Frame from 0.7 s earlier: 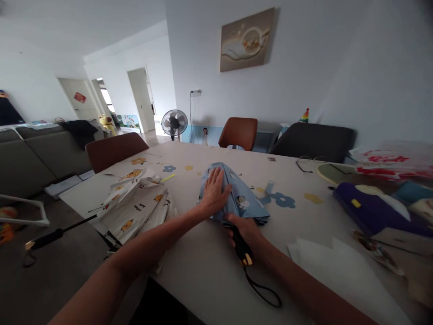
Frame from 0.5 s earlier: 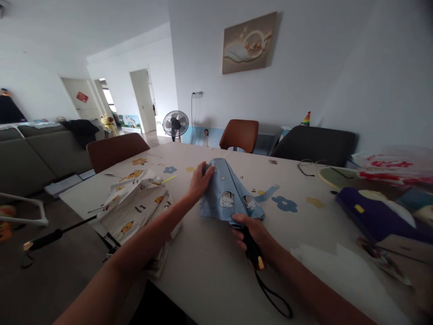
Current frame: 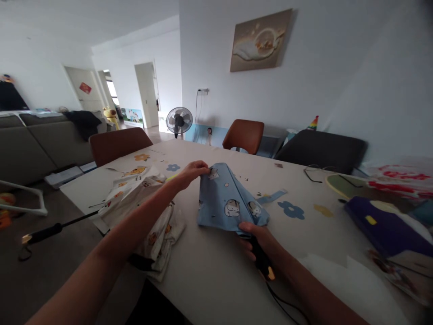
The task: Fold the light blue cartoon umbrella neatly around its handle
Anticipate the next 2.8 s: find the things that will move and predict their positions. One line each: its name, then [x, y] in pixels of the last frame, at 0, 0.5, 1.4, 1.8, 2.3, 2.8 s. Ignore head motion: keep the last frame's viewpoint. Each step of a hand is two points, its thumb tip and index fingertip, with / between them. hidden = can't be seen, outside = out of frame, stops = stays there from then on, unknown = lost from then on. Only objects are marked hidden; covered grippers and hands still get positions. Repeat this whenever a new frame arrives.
left hand: [211, 170]/[209, 171] [208, 172]/[204, 177] [199, 179]/[196, 180] [235, 202]/[227, 182] [243, 192]/[227, 170] [239, 182]/[227, 175]

